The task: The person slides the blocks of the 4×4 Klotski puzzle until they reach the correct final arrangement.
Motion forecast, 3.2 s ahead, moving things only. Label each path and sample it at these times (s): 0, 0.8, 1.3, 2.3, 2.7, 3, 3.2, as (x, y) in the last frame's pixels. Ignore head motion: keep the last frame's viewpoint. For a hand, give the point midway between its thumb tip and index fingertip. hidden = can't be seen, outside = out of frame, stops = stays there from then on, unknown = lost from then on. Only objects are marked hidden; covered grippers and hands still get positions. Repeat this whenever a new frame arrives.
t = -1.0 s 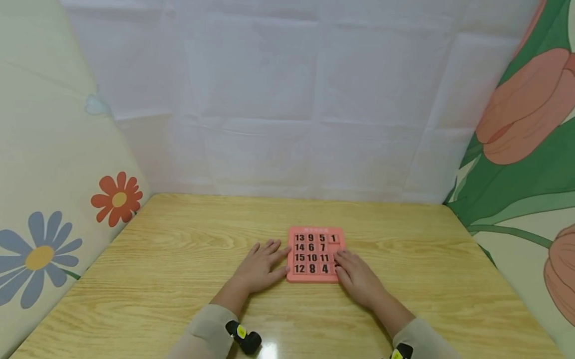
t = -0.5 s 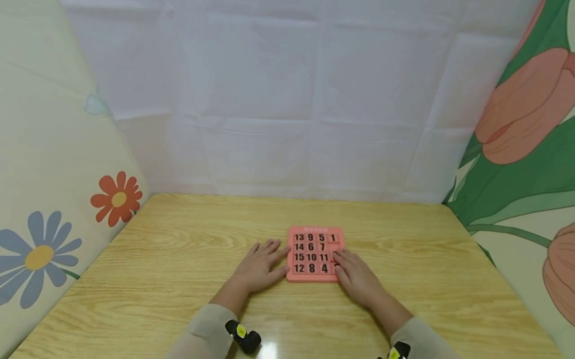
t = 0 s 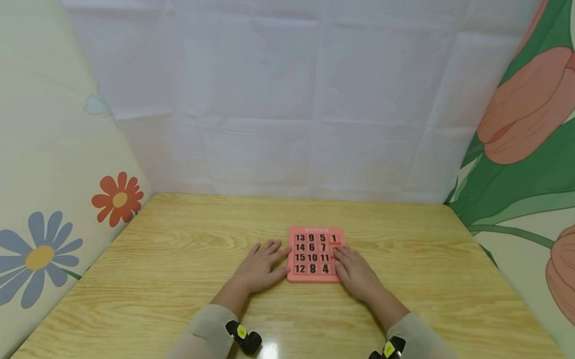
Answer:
right hand: (315, 255) (313, 251) (314, 251) (321, 270) stops

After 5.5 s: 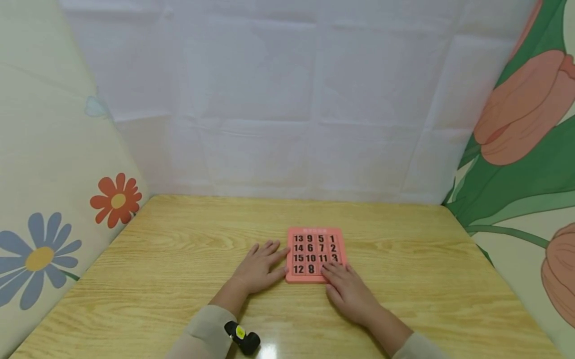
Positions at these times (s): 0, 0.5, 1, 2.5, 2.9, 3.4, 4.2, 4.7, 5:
pink number 4 tile: (323, 269) (324, 269) hidden (336, 270) hidden hidden hidden hidden hidden
pink number 8 tile: (312, 269) (312, 269) (312, 269) (312, 269) (312, 269) (314, 269) (318, 269) (323, 269) (324, 269)

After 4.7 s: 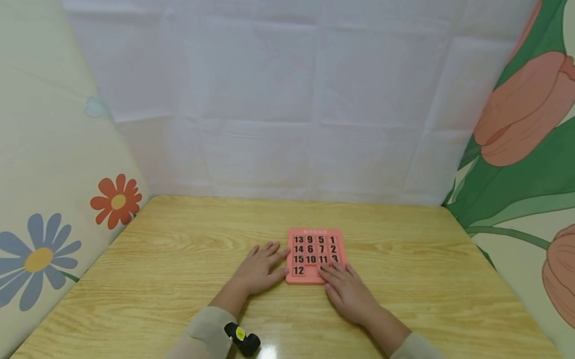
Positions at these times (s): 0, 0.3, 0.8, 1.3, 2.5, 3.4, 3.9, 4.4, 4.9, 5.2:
pink number 12 tile: (298, 270) (298, 270) (298, 270) (298, 270) (307, 271) (310, 270) (312, 270) (312, 271) hidden hidden
right hand: (303, 276) (304, 276) (305, 274) (292, 276) (289, 276) unknown

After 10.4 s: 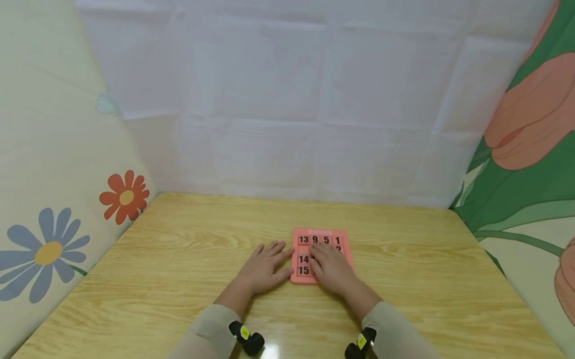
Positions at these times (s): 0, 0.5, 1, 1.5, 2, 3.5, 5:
pink number 9 tile: (315, 239) (315, 239) (315, 239) (315, 239) (315, 239) (312, 239) (303, 239)

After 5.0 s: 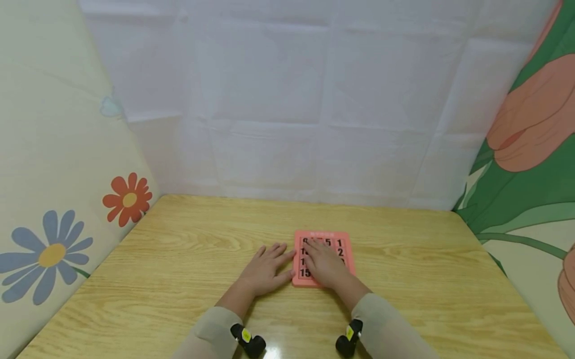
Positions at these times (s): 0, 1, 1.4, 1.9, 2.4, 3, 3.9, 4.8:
pink number 5 tile: (328, 242) (327, 242) (325, 242) (320, 242) stops
right hand: (285, 248) (299, 250) (296, 250) (291, 249) unknown

